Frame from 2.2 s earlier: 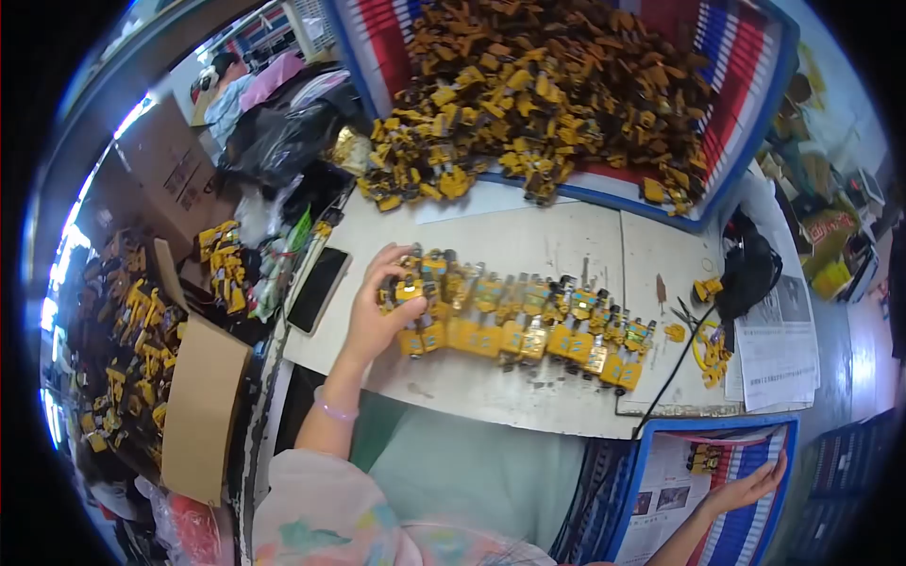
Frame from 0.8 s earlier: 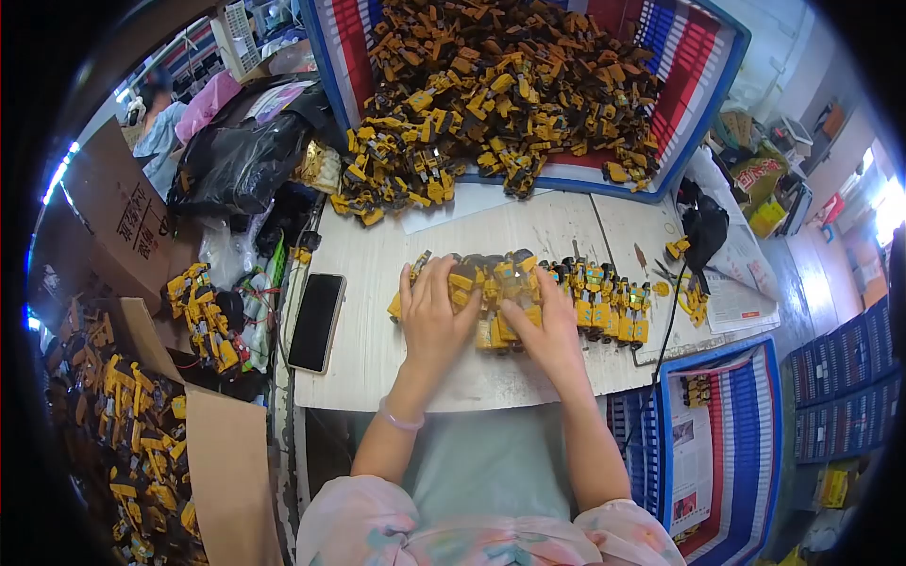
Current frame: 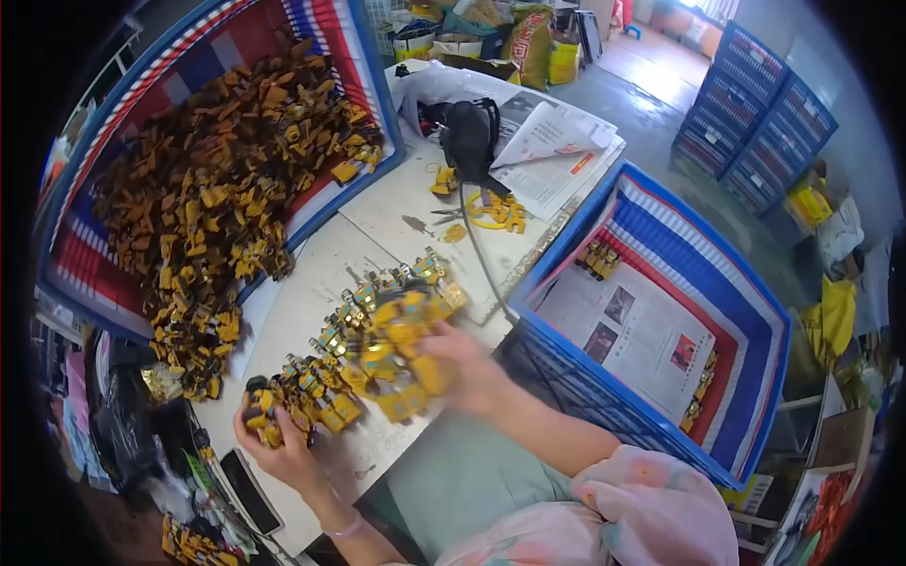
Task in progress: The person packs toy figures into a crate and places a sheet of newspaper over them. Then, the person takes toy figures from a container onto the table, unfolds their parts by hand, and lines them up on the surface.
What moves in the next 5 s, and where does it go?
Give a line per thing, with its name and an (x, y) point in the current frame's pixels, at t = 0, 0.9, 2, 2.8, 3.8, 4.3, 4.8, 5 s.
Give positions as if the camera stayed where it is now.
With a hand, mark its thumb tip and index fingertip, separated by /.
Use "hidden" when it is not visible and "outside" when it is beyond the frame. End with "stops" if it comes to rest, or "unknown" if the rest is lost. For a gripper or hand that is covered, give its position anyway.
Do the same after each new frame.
first pair of yellow robot toys: (403, 347) (613, 307) (635, 291) (632, 283) stops
yellow robot toy: (269, 415) (604, 353) (516, 370) (507, 377) (592, 300) (659, 304) (657, 302) (652, 298)
left hand: (275, 410)/(242, 405) (609, 346)/(586, 319) (530, 341)/(506, 329) (520, 352)/(495, 340) (600, 300)/(570, 273) (497, 362)/(447, 329) (435, 395)/(412, 373) (398, 406)/(384, 385)
right hand: (423, 341)/(405, 318) (625, 322)/(600, 321) (650, 290)/(651, 290) (614, 291)/(623, 271) (620, 281)/(603, 263) (663, 301)/(666, 299) (658, 302)/(662, 304) (659, 269)/(668, 265)

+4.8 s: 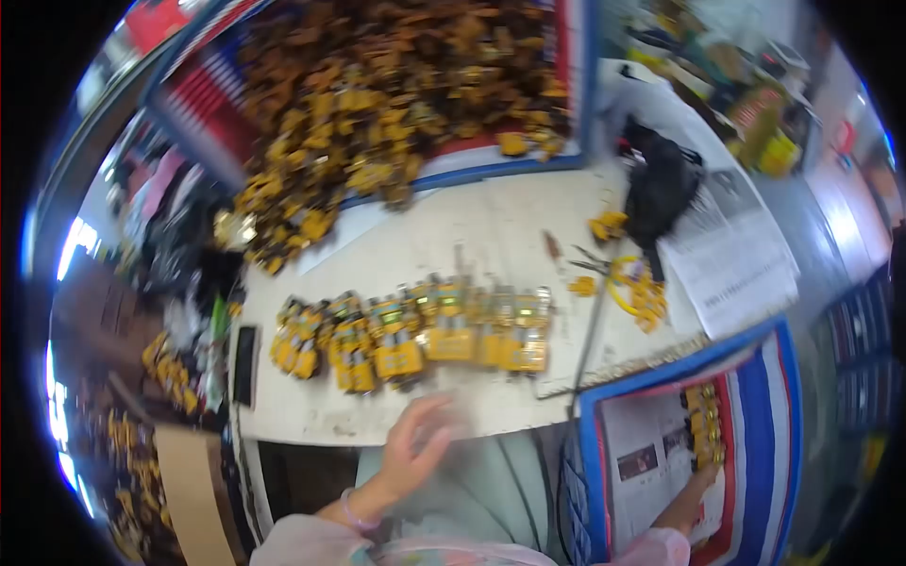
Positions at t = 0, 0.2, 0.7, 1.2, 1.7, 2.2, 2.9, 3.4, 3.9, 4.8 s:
second pair of yellow robot toys: (514, 330) (514, 330) (514, 330) (531, 328) (541, 340) (727, 498) (710, 488) stops
yellow robot toy: hidden (390, 337) (390, 337) (385, 338) (421, 352) (480, 347) (500, 342) (611, 438) (725, 496) (701, 530)
left hand: (444, 434)/(439, 401) (400, 424)/(401, 400) (353, 369)/(348, 344) (359, 338)/(358, 301) (409, 344)/(413, 303) (485, 336)/(493, 312) (504, 335)/(494, 304) (621, 456)/(631, 397) (659, 495)/(704, 443) (494, 424)/(505, 381)
right hand: (710, 456)/(712, 460) (734, 436)/(743, 438) (455, 312)/(471, 258) (513, 323)/(551, 270) (525, 344)/(562, 297) (737, 495)/(737, 487) (719, 491)/(726, 495) (724, 461)/(715, 450) (734, 503)/(737, 495) (706, 530)/(714, 534)

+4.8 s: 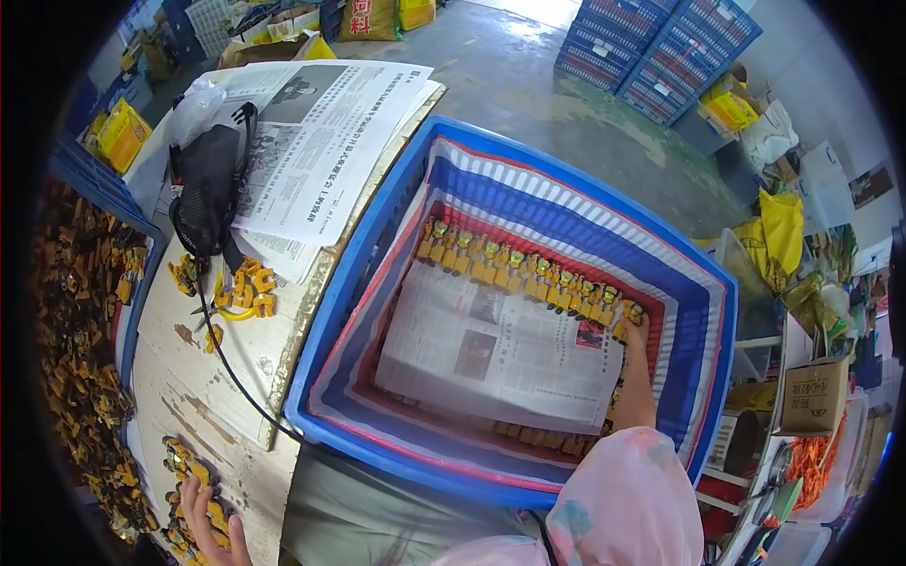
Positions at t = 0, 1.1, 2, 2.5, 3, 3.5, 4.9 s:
yellow robot toy: hidden outside (197, 548) (627, 342) (645, 321) (636, 320) hidden
left hand: (231, 516)/(203, 485) outside/(166, 563) (185, 543)/(167, 532) (183, 547)/(166, 535) (178, 544)/(165, 536) (178, 543)/(166, 537) (173, 554)/(156, 547)
right hand: (623, 316)/(637, 309) (256, 440)/(229, 402) (204, 552)/(178, 541) (640, 333)/(635, 310) (646, 319)/(664, 306) (634, 325)/(647, 306) (185, 464)/(172, 438)

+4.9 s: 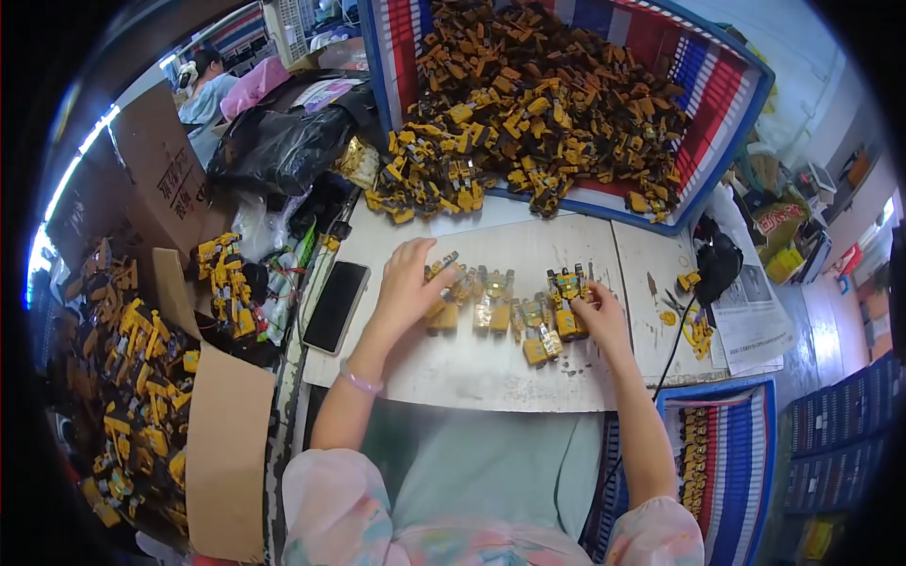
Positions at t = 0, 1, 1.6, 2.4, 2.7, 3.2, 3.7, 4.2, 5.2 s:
bunch of yellow robot toys: (555, 314) (531, 322) (676, 347) (677, 430) (681, 431) (660, 443) (662, 450) (669, 435) (677, 434)
left hand: (452, 274)/(432, 240) (456, 288)/(449, 275) (432, 273)/(428, 268) (417, 273)/(417, 272) (424, 272)/(417, 273) (423, 274)/(418, 272) (423, 277)/(419, 274) (446, 285)/(438, 275) (454, 291)/(463, 262)
right hand: (578, 304)/(585, 285) (525, 336)/(549, 301) (684, 371)/(672, 336) (675, 418)/(683, 418) (684, 430)/(688, 428) (668, 442)/(669, 447) (666, 462)/(669, 468) (658, 439)/(675, 427) (475, 298)/(506, 274)

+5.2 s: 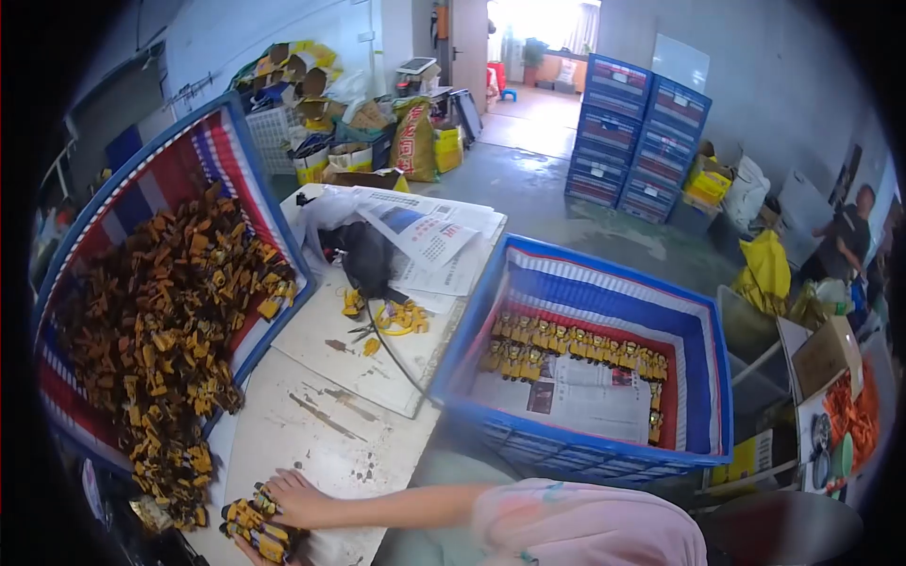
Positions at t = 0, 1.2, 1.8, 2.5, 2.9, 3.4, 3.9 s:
yellow robot toy: (278, 507) (550, 369) stops
third pair of yellow robot toys: (258, 532) (345, 487) (449, 389) (588, 369) (578, 373) (584, 379) (581, 382)
left hand: (250, 542)/(235, 516) (317, 487)/(322, 466) (440, 381)/(426, 364) (368, 469)/(351, 451) (372, 469)/(366, 455) (379, 466)/(377, 456) (385, 468)/(384, 460)
right hand: (274, 516)/(264, 480) (549, 369)/(550, 365) (519, 358)/(500, 334) (582, 364)/(584, 359) (573, 367)/(576, 362) (591, 372)/(591, 367) (597, 376)/(608, 367)

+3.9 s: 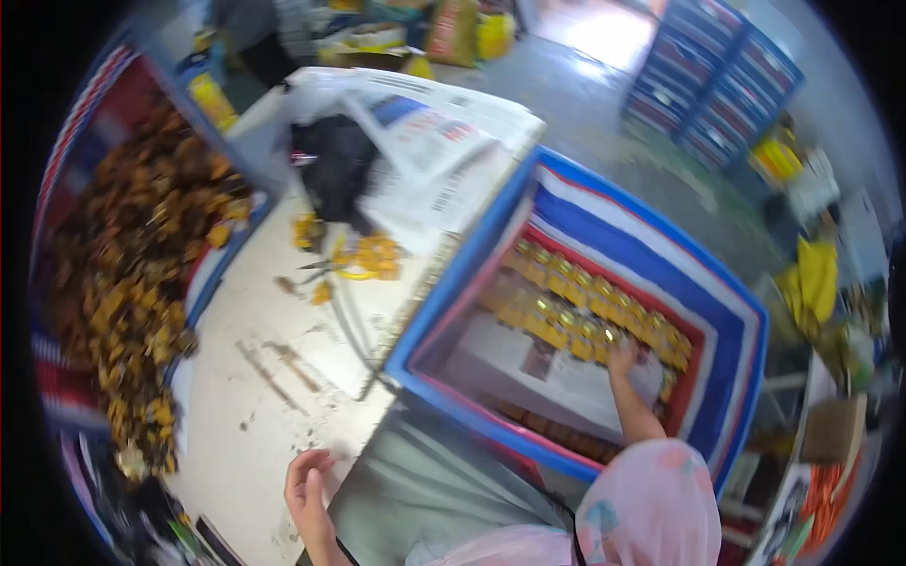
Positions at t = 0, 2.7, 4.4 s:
heap of yellow robot toys: (134, 269) (140, 287) (92, 345)
yellow robot toy: hidden (147, 507) (275, 429)
left hand: (315, 470)/(317, 455) (106, 314)/(91, 307) unknown

